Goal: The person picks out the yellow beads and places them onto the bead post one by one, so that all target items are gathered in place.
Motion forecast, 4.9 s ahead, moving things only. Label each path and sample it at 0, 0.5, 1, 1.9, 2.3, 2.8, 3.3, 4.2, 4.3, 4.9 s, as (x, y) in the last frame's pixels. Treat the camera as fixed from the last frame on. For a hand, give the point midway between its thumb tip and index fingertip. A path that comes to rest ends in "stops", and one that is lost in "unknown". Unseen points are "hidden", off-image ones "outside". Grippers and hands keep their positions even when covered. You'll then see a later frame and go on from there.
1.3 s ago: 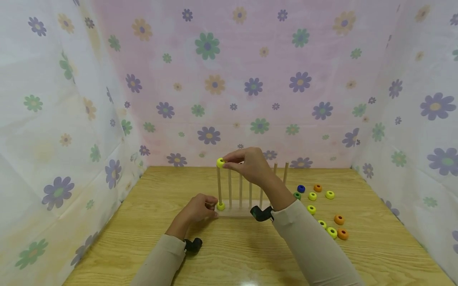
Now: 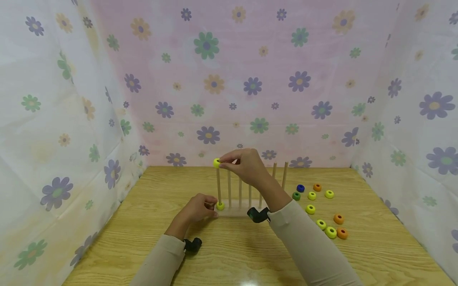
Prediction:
yellow bead: (217, 162) (217, 163) (217, 164) (220, 202) stops
right hand: (223, 165) (223, 165) (223, 166) (223, 166) (223, 165) (225, 166) (238, 169) (271, 179) (275, 180) (294, 183)

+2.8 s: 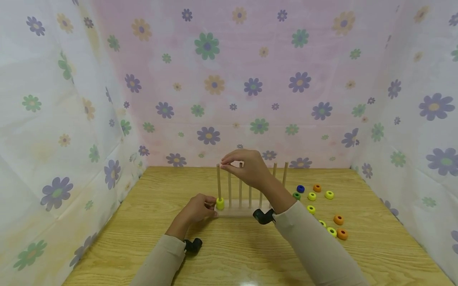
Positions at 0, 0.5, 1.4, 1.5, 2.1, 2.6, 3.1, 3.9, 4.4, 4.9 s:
right hand: (225, 167) (239, 170) (271, 179) (275, 180) (294, 183) (305, 190) (311, 197) (311, 207) stops

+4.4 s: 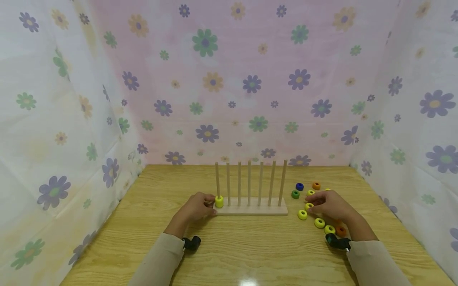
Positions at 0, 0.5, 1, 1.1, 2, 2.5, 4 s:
yellow bead: (308, 207) (309, 207) (309, 206) (309, 206) (309, 201) (307, 196) (294, 180)
right hand: (311, 207) (311, 207) (311, 208) (311, 208) (310, 203) (308, 197) (296, 181)

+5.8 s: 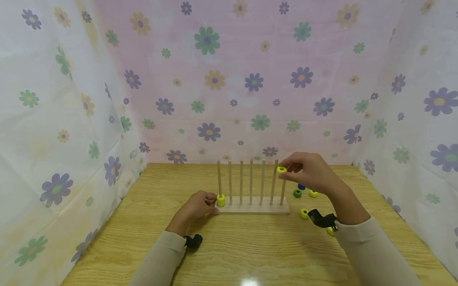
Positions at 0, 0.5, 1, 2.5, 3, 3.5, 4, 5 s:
yellow bead: (281, 170) (275, 167) (269, 166) (246, 163) (237, 162) (230, 161) (226, 160) (220, 159)
right hand: (283, 173) (278, 171) (272, 168) (250, 166) (241, 166) (235, 164) (231, 163) (225, 161)

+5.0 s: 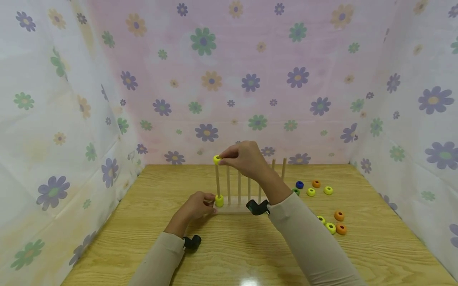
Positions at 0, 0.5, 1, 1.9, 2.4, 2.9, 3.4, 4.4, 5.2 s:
yellow bead: (218, 159) (216, 159) (215, 160) (215, 160) (215, 166) (219, 195) stops
right hand: (222, 162) (221, 161) (221, 162) (221, 163) (221, 163) (221, 163) (228, 161) (261, 171) (290, 168)

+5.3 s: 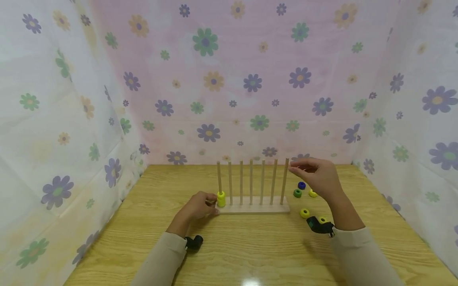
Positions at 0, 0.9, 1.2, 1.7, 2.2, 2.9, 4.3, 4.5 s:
yellow bead: (313, 194) (313, 194) (313, 194) (313, 194) (312, 192) (312, 192) (314, 185) (314, 183)
right hand: (296, 168) (311, 177) (313, 182) (313, 187) (313, 192) (315, 192) (316, 185) (315, 184)

